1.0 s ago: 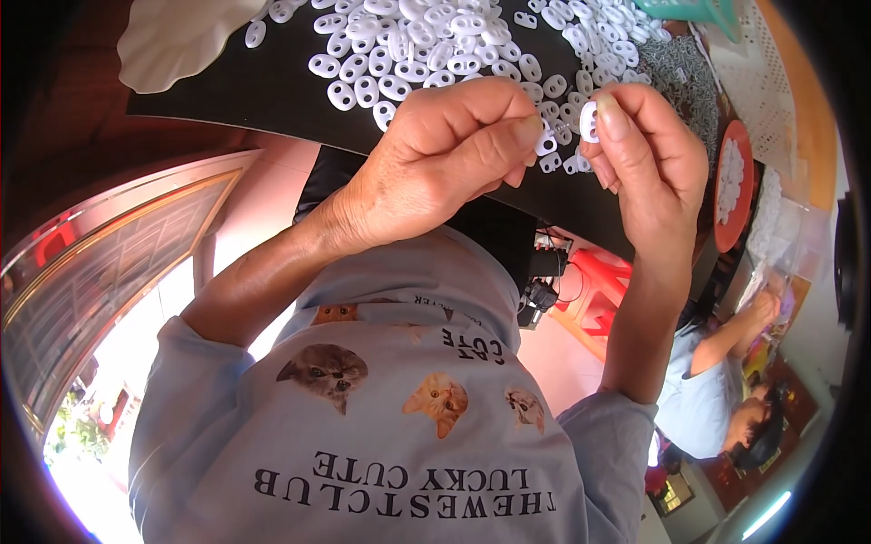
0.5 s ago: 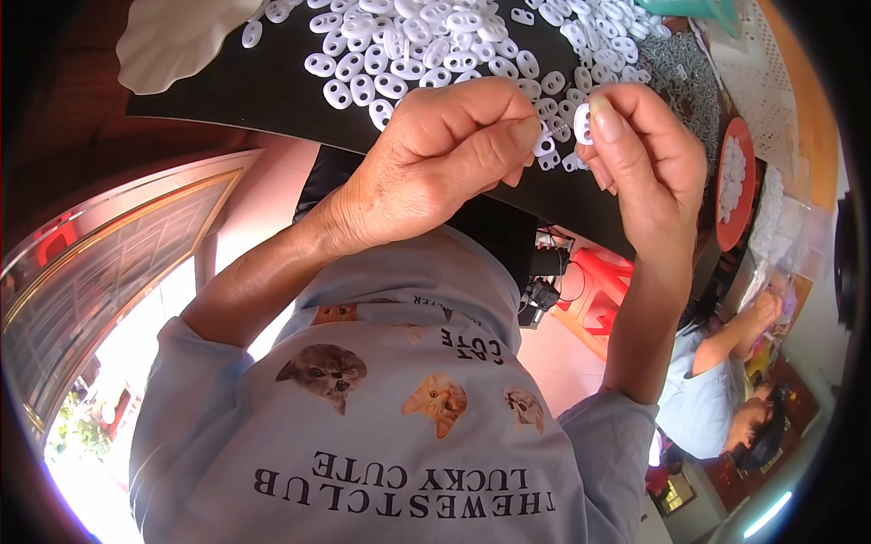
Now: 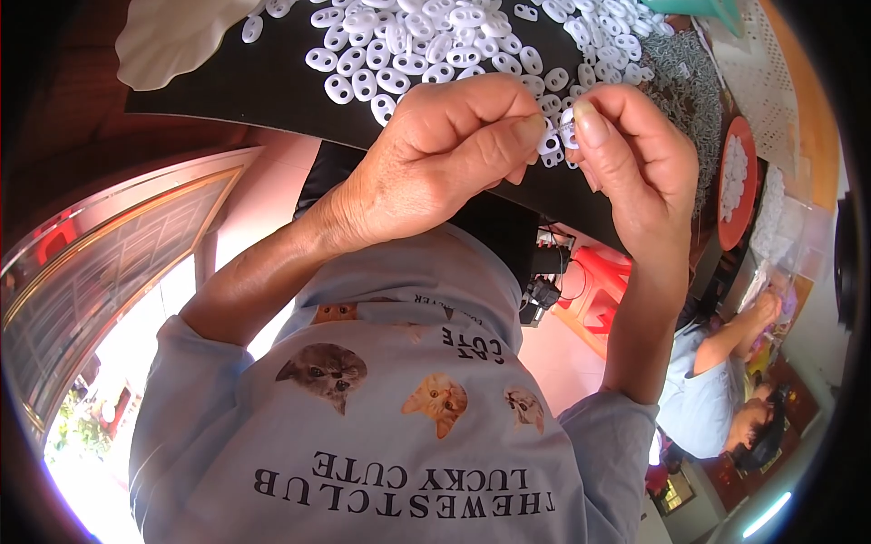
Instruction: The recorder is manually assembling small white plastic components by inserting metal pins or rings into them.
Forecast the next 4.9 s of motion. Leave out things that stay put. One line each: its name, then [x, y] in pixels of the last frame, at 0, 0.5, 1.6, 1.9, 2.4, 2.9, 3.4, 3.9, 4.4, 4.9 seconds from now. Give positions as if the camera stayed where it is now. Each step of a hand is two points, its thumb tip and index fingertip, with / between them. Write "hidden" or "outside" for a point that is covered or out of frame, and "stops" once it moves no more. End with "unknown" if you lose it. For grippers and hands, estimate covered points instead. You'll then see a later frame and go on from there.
left hand: [529, 124]/[531, 152] [527, 128]/[531, 153] [525, 130]/[532, 157] [514, 115]/[526, 148] [522, 125]/[531, 155] [531, 142]/[535, 164] [526, 126]/[530, 157] [522, 126]/[531, 153] [522, 131]/[529, 156] [520, 134]/[530, 156]
right hand: [576, 116]/[575, 129] [595, 115]/[588, 120] [596, 116]/[585, 128] [593, 120]/[579, 125] [583, 126]/[571, 128] [574, 134]/[564, 135] [589, 128]/[577, 133] [596, 106]/[586, 116] [584, 113]/[587, 127] [576, 106]/[583, 129]

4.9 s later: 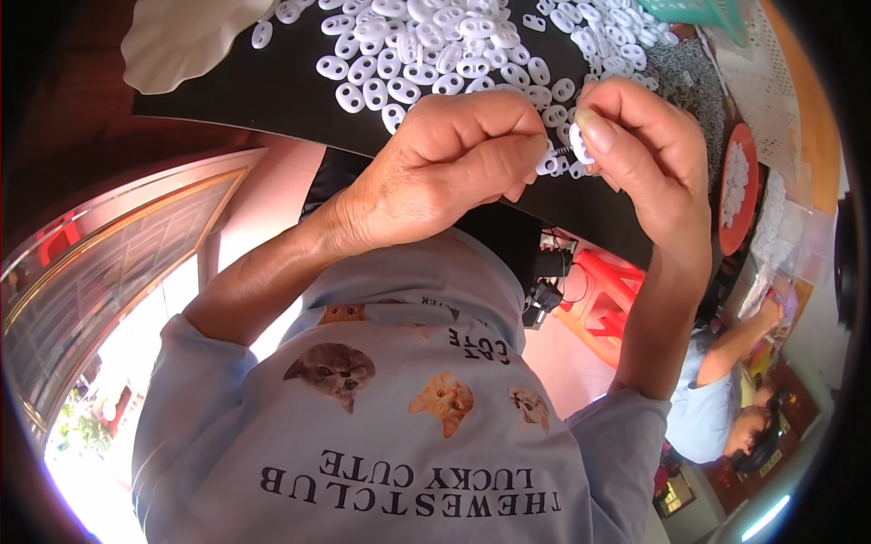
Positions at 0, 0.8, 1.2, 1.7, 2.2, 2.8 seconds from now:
white oval two-hole cord lock shell: [581, 143] [559, 136] [566, 129] [573, 153] [561, 167] [554, 187]
left hand: [528, 147]/[537, 167] [539, 133]/[542, 159] [535, 126]/[541, 159] [554, 134]/[551, 162] [543, 141]/[545, 167] [535, 166]/[531, 175]
right hand: [583, 121]/[589, 142] [561, 116]/[561, 137] [533, 152]/[560, 105] [549, 166]/[562, 114] [522, 164]/[576, 160] [525, 177]/[572, 177]

